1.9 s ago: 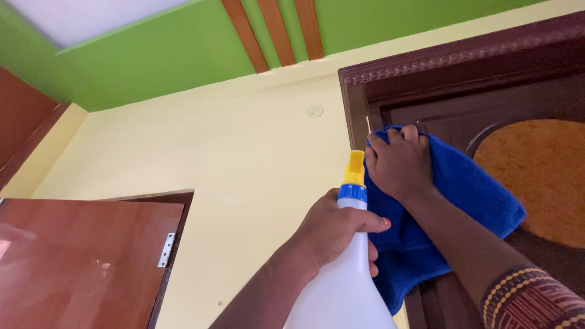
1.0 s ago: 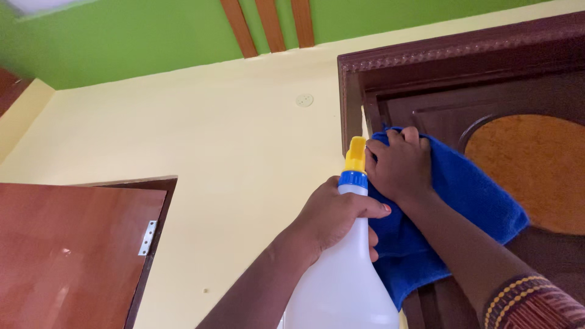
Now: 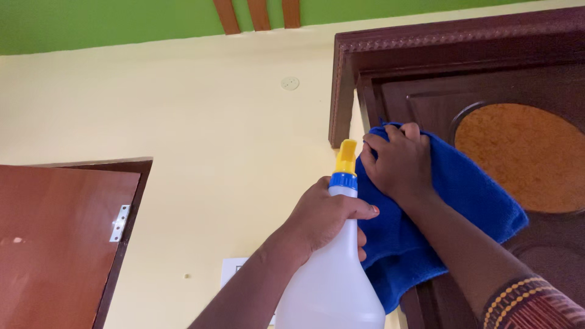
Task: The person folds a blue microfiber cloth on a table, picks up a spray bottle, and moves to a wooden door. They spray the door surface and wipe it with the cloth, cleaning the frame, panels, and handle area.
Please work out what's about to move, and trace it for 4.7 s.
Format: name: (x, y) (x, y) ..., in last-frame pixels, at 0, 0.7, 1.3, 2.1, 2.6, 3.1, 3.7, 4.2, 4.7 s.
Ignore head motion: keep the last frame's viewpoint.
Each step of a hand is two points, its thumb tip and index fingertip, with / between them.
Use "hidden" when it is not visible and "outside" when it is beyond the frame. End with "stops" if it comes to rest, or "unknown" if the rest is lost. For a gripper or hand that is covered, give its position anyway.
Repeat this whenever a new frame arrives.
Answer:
white spray bottle with yellow nozzle: (335, 258) (339, 269) (344, 285) (351, 301) (356, 303) (353, 316) (353, 320) outside outside
blue microfiber cloth: (430, 210) (427, 229) (430, 242) (435, 252) (435, 259) (433, 266) (441, 276) (444, 302) (450, 326)
left hand: (373, 211)/(351, 194) (379, 216)/(356, 201) (384, 230)/(359, 214) (393, 238)/(367, 219) (396, 242)/(367, 222) (396, 256)/(371, 234) (393, 258)/(369, 238) (393, 281)/(370, 256) (393, 299)/(371, 273)
right hand: (365, 148)/(368, 139) (361, 168)/(363, 153) (365, 181)/(367, 166) (367, 194)/(370, 177) (356, 209)/(366, 192) (360, 215)/(366, 196) (372, 220)/(374, 200) (372, 238)/(375, 217) (378, 260)/(379, 237)

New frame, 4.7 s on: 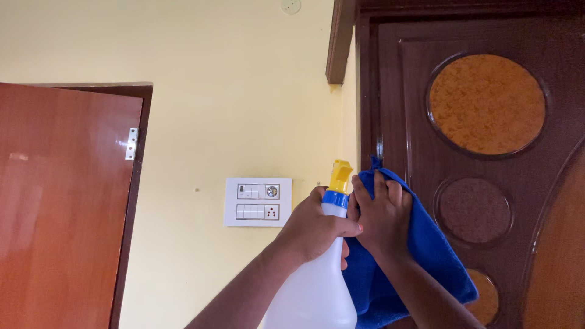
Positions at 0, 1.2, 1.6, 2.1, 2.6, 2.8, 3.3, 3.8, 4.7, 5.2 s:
white spray bottle with yellow nozzle: (318, 267) (324, 276) (323, 287) (319, 294) (315, 299) (312, 302) (307, 309) (306, 313) (307, 324) outside
blue microfiber cloth: (402, 250) (407, 267) (411, 274) (410, 281) (408, 287) (408, 286) (410, 291) (415, 300) (419, 320) outside
left hand: (358, 228)/(343, 207) (363, 233)/(347, 214) (364, 242)/(346, 220) (356, 249)/(339, 224) (355, 252)/(336, 226) (353, 256)/(334, 229) (349, 263)/(329, 228) (344, 269)/(327, 237) (349, 276)/(329, 244) (347, 286)/(328, 253)
right hand: (352, 197)/(356, 177) (354, 220)/(358, 198) (360, 225)/(362, 202) (364, 231)/(364, 210) (365, 236)/(365, 215) (366, 238)/(365, 216) (368, 243)/(370, 219) (369, 248)/(370, 224) (378, 269)/(374, 242) (382, 285)/(376, 258)

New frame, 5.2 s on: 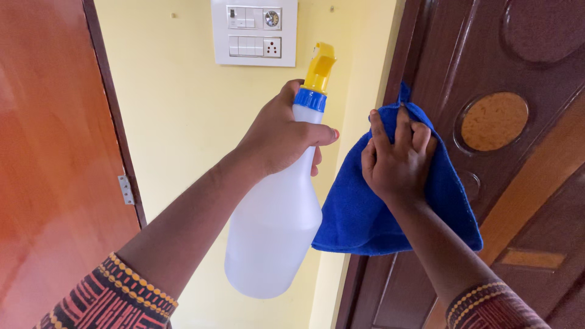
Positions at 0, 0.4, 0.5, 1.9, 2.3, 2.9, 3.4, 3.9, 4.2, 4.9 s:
white spray bottle with yellow nozzle: (285, 179) (281, 183) (282, 183) (292, 185) (291, 189) (294, 202) (292, 211) (278, 220) stops
blue microfiber cloth: (397, 186) (397, 200) (395, 201) (428, 138) (420, 157) (418, 188) (412, 204) (402, 215) (399, 222) (390, 221)
left hand: (334, 135)/(319, 101) (331, 143)/(317, 106) (332, 143)/(318, 107) (340, 146)/(327, 108) (338, 152)/(324, 116) (340, 169)/(324, 119) (341, 179)/(325, 130) (326, 185)/(316, 136) stops
right hand: (372, 141)/(373, 113) (368, 155)/(373, 128) (367, 155)/(371, 128) (394, 82)/(401, 55) (389, 99)/(396, 69) (388, 135)/(395, 109) (383, 156)/(391, 125) (379, 165)/(382, 139) (378, 169)/(385, 144) (375, 168)/(399, 154)

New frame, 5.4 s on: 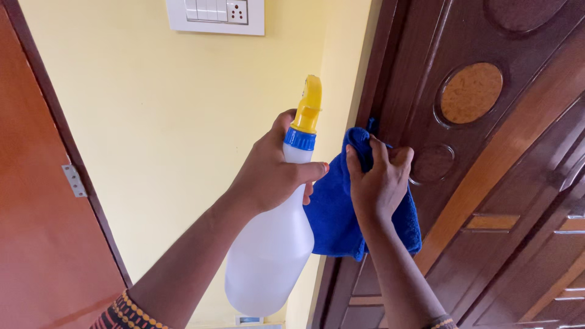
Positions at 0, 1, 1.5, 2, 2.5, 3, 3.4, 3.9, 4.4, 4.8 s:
white spray bottle with yellow nozzle: (278, 207) (281, 214) (281, 215) (282, 226) (284, 232) (284, 238) (285, 235) (287, 231) (288, 231) (291, 229)
blue microfiber cloth: (362, 197) (360, 202) (353, 212) (349, 224) (349, 233) (347, 234) (346, 236) (345, 241) stops
left hand: (324, 172)/(307, 118) (321, 184)/(311, 178) (318, 190)/(309, 186) (317, 203)/(310, 199) (318, 210)/(309, 207) (315, 216)/(305, 217) (317, 215)/(310, 213) (317, 212)/(310, 210) (319, 210)/(313, 209) (322, 212)/(314, 210)
right hand: (350, 149)/(373, 139) (348, 157)/(374, 144) (345, 171)/(370, 156) (343, 188)/(367, 172) (343, 199)/(366, 183) (343, 203)/(364, 187) (342, 208)/(361, 193) (341, 213)/(360, 199) (337, 219)/(359, 205) (338, 217)/(364, 205)

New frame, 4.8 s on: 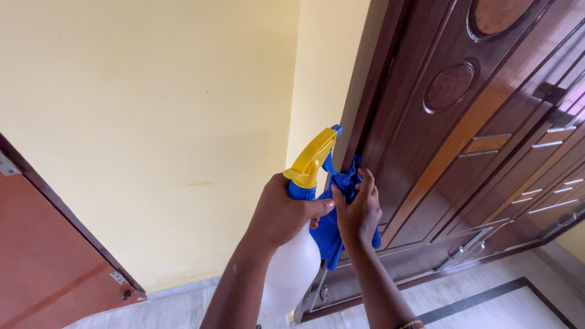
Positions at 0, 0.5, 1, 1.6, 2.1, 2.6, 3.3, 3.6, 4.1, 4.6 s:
white spray bottle with yellow nozzle: (293, 230) (292, 233) (300, 229) (301, 226) (301, 223) stops
blue microfiber cloth: (343, 215) (340, 217) (343, 215) (344, 215) (345, 217) (342, 214) (340, 219) (340, 220) (340, 222) (338, 229)
left hand: (330, 204)/(318, 201) (325, 206)/(314, 204) (331, 205)/(320, 204) (329, 203)/(318, 200) (332, 201)/(320, 199) (329, 201)/(323, 194) (327, 203)/(322, 188) (327, 207)/(322, 192) (328, 207)/(321, 189) (327, 206)/(320, 186)
right hand: (333, 186)/(363, 169) (338, 186)/(356, 173) (340, 186)/(360, 173) (339, 188)/(361, 174) (338, 192)/(361, 179) (336, 192)/(359, 180) (335, 195)/(356, 184) (336, 195)/(355, 185) (337, 197)/(352, 195) (334, 203)/(350, 198)

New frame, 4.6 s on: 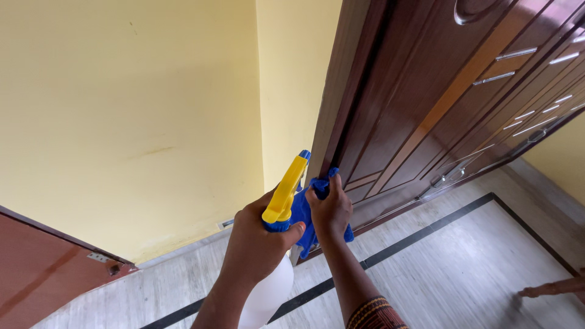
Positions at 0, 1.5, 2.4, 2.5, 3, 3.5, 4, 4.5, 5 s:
white spray bottle with yellow nozzle: (271, 247) (275, 245) (276, 248) (277, 248) (283, 249) (287, 245) (289, 243) stops
blue microfiber cloth: (319, 215) (313, 219) (310, 226) (310, 226) (313, 227) (315, 223) (318, 224) (316, 224) (311, 230)
left hand: (303, 227)/(294, 196) (303, 232)/(286, 189) (305, 234)/(283, 197) (305, 234)/(284, 198) (310, 235)/(289, 195) (313, 234)/(287, 198) (315, 235)/(289, 199) (312, 238)/(286, 205) (310, 236)/(286, 203)
right hand: (313, 187)/(330, 179) (308, 198)/(324, 191) (307, 207)/(325, 197) (308, 208)/(324, 199) (309, 210)/(324, 202) (311, 210)/(324, 204) (313, 211)/(327, 201) (314, 212)/(323, 210) (312, 220)/(321, 215)

